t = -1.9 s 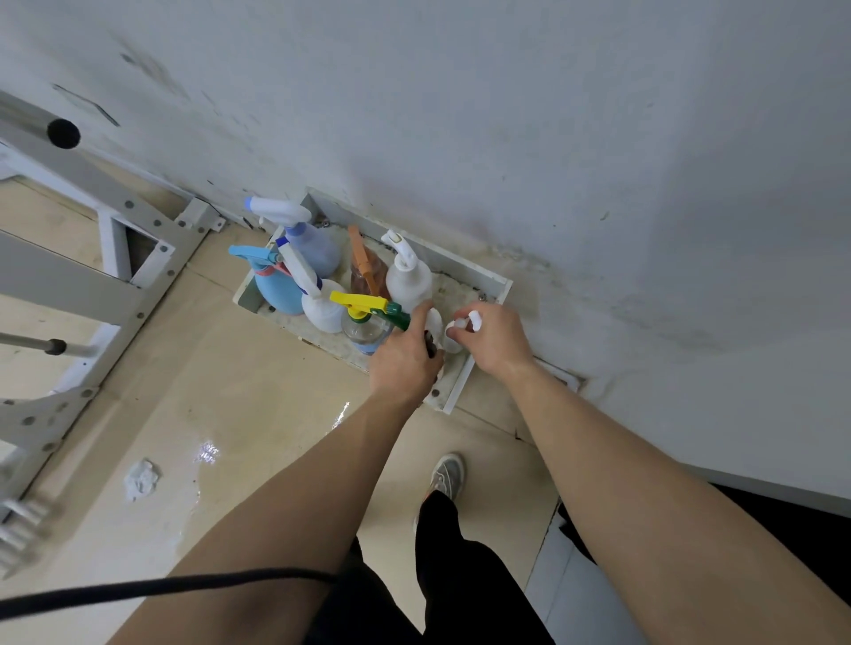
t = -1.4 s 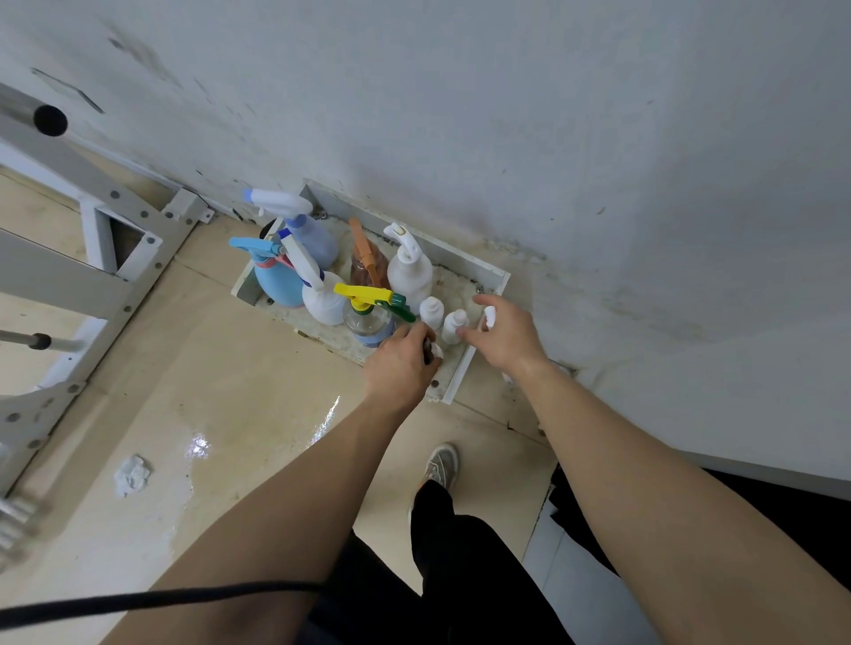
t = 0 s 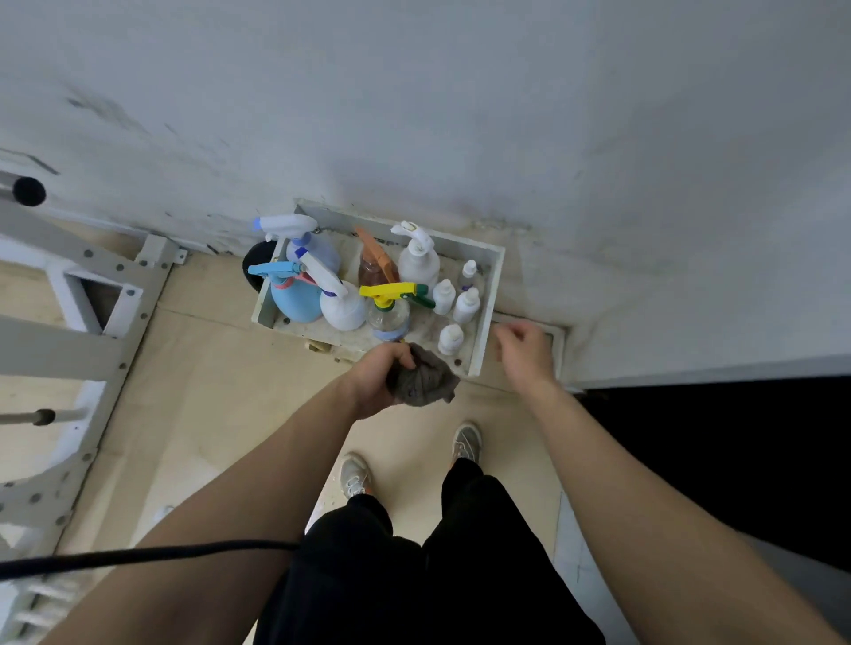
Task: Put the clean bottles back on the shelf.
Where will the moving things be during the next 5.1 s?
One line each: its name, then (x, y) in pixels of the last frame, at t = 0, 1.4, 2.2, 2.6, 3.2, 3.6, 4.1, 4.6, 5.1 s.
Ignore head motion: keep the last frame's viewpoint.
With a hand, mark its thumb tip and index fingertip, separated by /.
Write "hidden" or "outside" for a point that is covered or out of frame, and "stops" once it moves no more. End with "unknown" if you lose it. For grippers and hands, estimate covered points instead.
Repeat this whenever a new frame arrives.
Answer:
striped gray-brown cloth: (423, 378) (414, 472) (449, 567) (464, 538) (494, 508) (500, 493) (497, 491) (488, 378) (472, 362)
left hand: (408, 373)/(437, 368) (371, 369)/(383, 359) (459, 444)/(465, 439) (450, 445)/(456, 438) (473, 439)/(464, 421) (490, 407)/(494, 406) (457, 421)/(473, 409) (435, 373)/(439, 364) (450, 365)/(439, 360)
right hand: (491, 333)/(486, 340) (518, 446)/(522, 432) (474, 455)/(454, 428) (486, 452)/(481, 424) (493, 421)/(508, 401) (491, 450)/(492, 425) (495, 475)/(482, 452) (509, 371)/(501, 355) (486, 369)/(486, 363)

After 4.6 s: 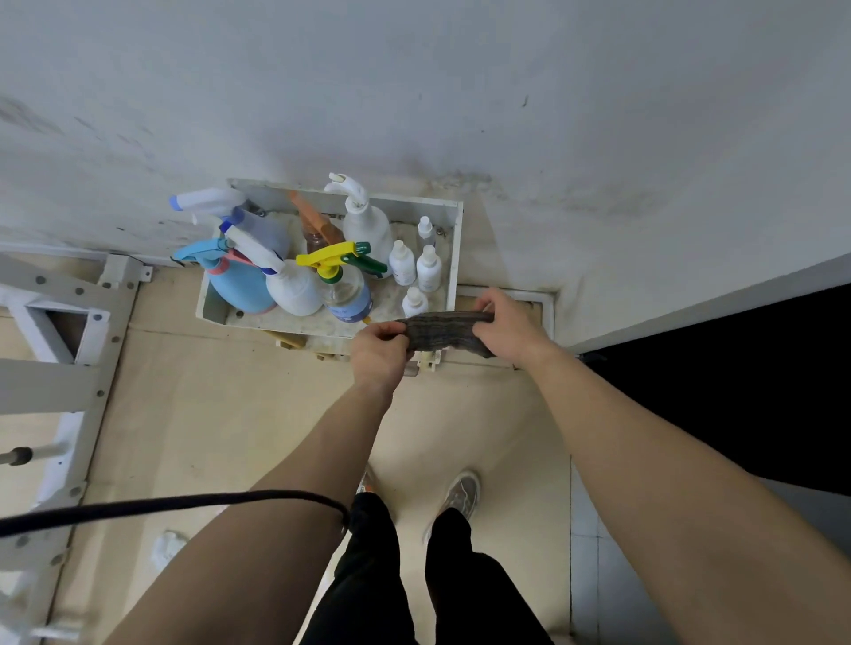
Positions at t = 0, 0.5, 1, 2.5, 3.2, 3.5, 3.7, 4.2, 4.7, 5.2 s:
striped gray-brown cloth: (447, 332) (431, 320) (410, 327) (212, 253) stops
lavender spray bottle: (245, 226) (245, 226) (245, 226) (226, 198) (198, 179) stops
light blue spray bottle with pink trigger: (235, 281) (235, 281) (235, 281) (235, 281) (235, 281) (241, 283) (246, 281) (251, 280) (260, 258) (264, 256)
left hand: (399, 343)/(403, 332) (417, 333)/(405, 330) (384, 351)/(383, 345) (197, 180)/(213, 174) (172, 197)/(171, 196) (199, 262)/(210, 244) (189, 249)/(193, 242) (179, 230)/(180, 229) (186, 218)/(197, 215) (193, 221)/(196, 212)
right hand: (477, 327)/(468, 312) (455, 331)/(454, 324) (429, 340)/(422, 338) (222, 179)/(220, 169) (220, 162)/(221, 149) (226, 214)/(218, 202) (224, 238)/(234, 210) (224, 244)/(231, 206) (208, 204)/(215, 200) (232, 204)/(235, 204)

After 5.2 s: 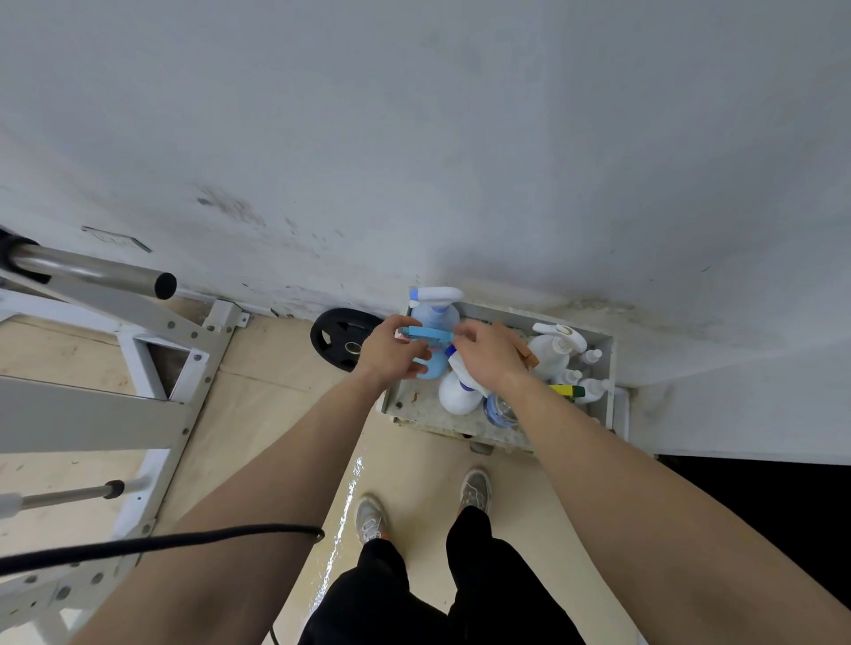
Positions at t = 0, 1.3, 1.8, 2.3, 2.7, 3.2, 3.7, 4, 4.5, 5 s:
orange spray bottle: (524, 350) (500, 357) (494, 355) (486, 350) (476, 346) (479, 337) (481, 329) (480, 329) (488, 324) (488, 324)
left hand: (421, 342)/(420, 332) (477, 335)/(481, 333) (448, 302)/(453, 302) (430, 293)/(433, 294) (428, 296)/(432, 296) (423, 295)/(423, 277) (423, 291)/(428, 285) (419, 298)/(422, 283) (448, 344)/(453, 333) (408, 347)/(411, 330)
right hand: (464, 336)/(455, 330) (507, 333)/(515, 356) (519, 339)/(509, 339) (505, 318)/(500, 315) (487, 313)/(488, 323) (496, 321)/(493, 316) (498, 308)/(499, 307) (494, 311)/(496, 306) (479, 351)/(489, 365) (479, 371)/(479, 364)

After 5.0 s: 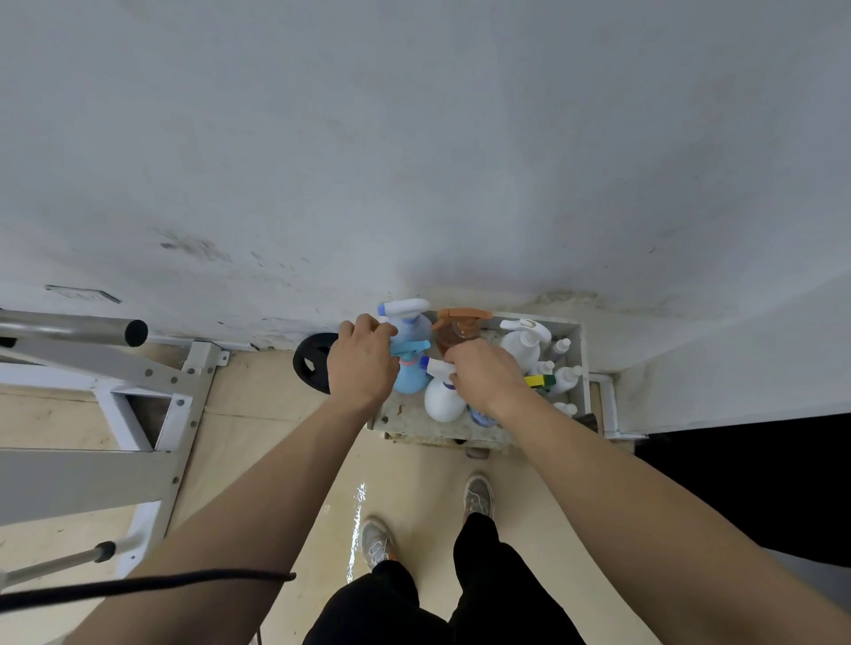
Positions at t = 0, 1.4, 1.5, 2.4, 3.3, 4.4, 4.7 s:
light blue spray bottle with pink trigger: (410, 370) (404, 369) (404, 368) (404, 366) (446, 361) stops
white spray bottle with blue nozzle: (444, 396) (451, 380) stops
orange spray bottle: (456, 328) (446, 329) (446, 331) (449, 331) (473, 329) (462, 328) (462, 328)
all-white trigger spray bottle: (523, 343) (523, 343) (523, 343) (523, 343) (523, 345) (501, 324) (501, 324)
left hand: (383, 360)/(383, 344) (380, 355)/(385, 348) (381, 355)/(384, 349) (382, 361)/(382, 347) (467, 306)/(463, 307) (444, 309)/(443, 312) (444, 313)/(444, 301)
right hand: (453, 374)/(453, 368) (466, 318)/(455, 304) (465, 320)/(456, 317) (466, 321)/(459, 305) (530, 333)/(532, 340) (511, 310)/(498, 305) (509, 313)/(502, 290)

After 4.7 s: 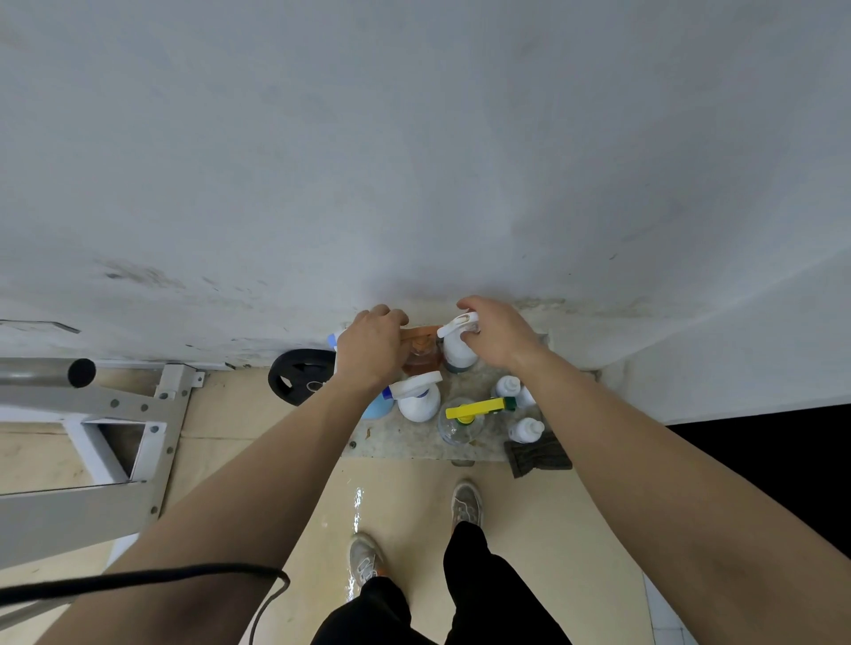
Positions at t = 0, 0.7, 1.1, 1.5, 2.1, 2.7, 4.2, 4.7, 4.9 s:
clear spray bottle with yellow-green head: (464, 419) (464, 419) (464, 419) (458, 411) (461, 397) (453, 393) (453, 394) (460, 391) (460, 391)
left hand: (400, 337)/(401, 322) (401, 340)/(408, 327) (432, 380)/(440, 372) (402, 381)/(402, 371) (398, 381)/(397, 378) (394, 380)/(397, 375) (398, 382)/(397, 377) (441, 378)/(441, 362) (490, 368)/(492, 350)
right hand: (468, 332)/(461, 308) (471, 335)/(465, 308) (472, 410)/(473, 406) (469, 404)/(486, 415) (468, 377)/(474, 388) (444, 364)/(451, 377) (455, 368)/(457, 373) (510, 364)/(500, 372) (561, 358)/(551, 364)

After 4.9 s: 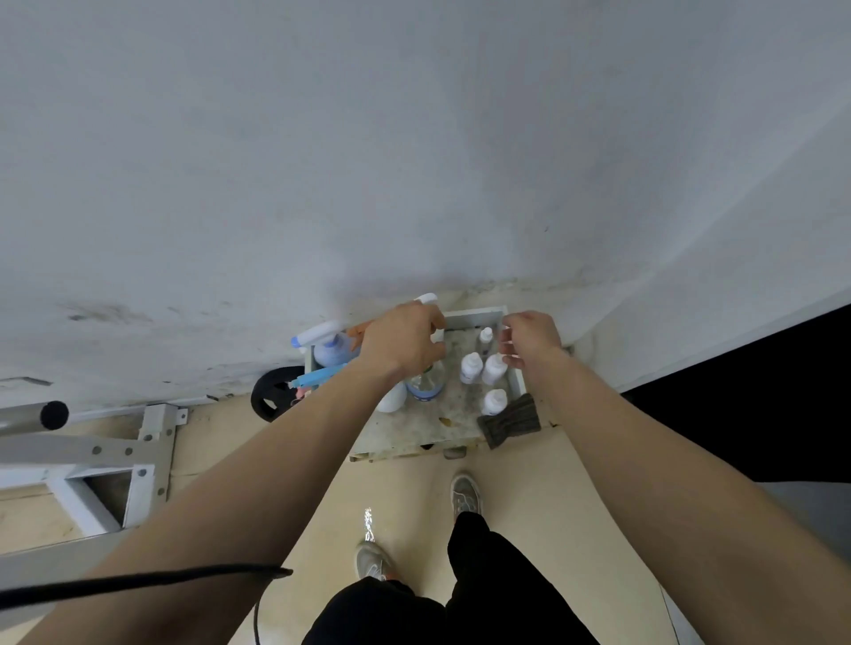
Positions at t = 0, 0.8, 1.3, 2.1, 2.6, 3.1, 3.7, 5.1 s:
small white bottle: (471, 368) (482, 353) (489, 344) (496, 309) (490, 312) (485, 315) stops
small white bottle: (493, 368) (506, 353) (516, 346) (508, 309) (499, 317) stops
small white bottle: (495, 402) (495, 402) (495, 402) (495, 402) (495, 402) (495, 402) (492, 401) (491, 343)
left hand: (443, 342)/(444, 326) (477, 345)/(480, 345) (468, 326)/(474, 329) (464, 298)/(473, 302) (471, 311)/(472, 313) (470, 320)/(473, 305) (487, 338)/(480, 325) (479, 333)/(469, 339)
right hand: (509, 325)/(500, 331) (500, 356)/(500, 353) (514, 338)/(519, 339) (516, 301)/(515, 306) (507, 313)/(500, 320) (511, 323)/(512, 306) (495, 405)/(486, 385) (497, 337)/(497, 332)

